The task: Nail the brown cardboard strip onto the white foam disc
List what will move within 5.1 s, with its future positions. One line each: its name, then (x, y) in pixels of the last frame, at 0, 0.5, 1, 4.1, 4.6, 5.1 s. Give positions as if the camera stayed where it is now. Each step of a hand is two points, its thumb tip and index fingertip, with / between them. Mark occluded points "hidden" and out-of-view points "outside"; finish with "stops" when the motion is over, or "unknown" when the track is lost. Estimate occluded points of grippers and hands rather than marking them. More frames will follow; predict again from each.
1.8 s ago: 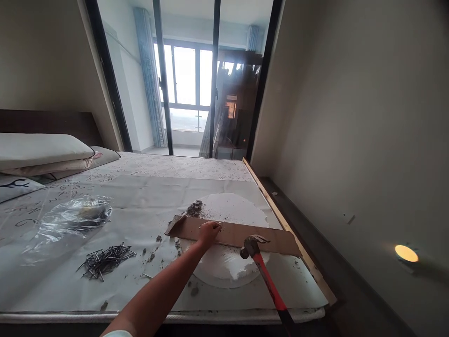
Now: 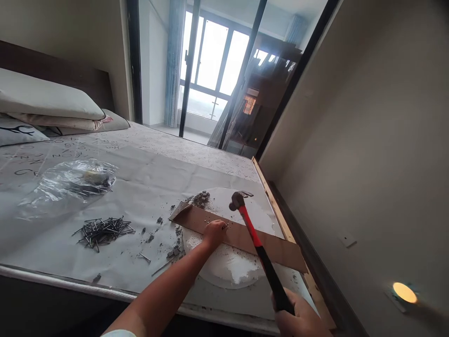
red and black claw hammer: (259, 247) (264, 238) (261, 242) hidden hidden (272, 261)

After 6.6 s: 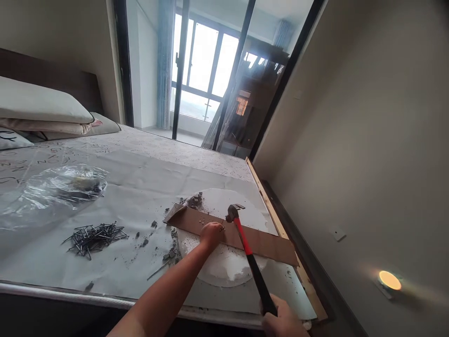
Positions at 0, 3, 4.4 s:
red and black claw hammer: (250, 256) (185, 285) (193, 286)
left hand: (224, 229)/(223, 232) (187, 289)/(194, 284) (208, 239)/(216, 234)
right hand: (266, 316)/(267, 313) (215, 291)/(211, 289) (220, 235)/(222, 232)

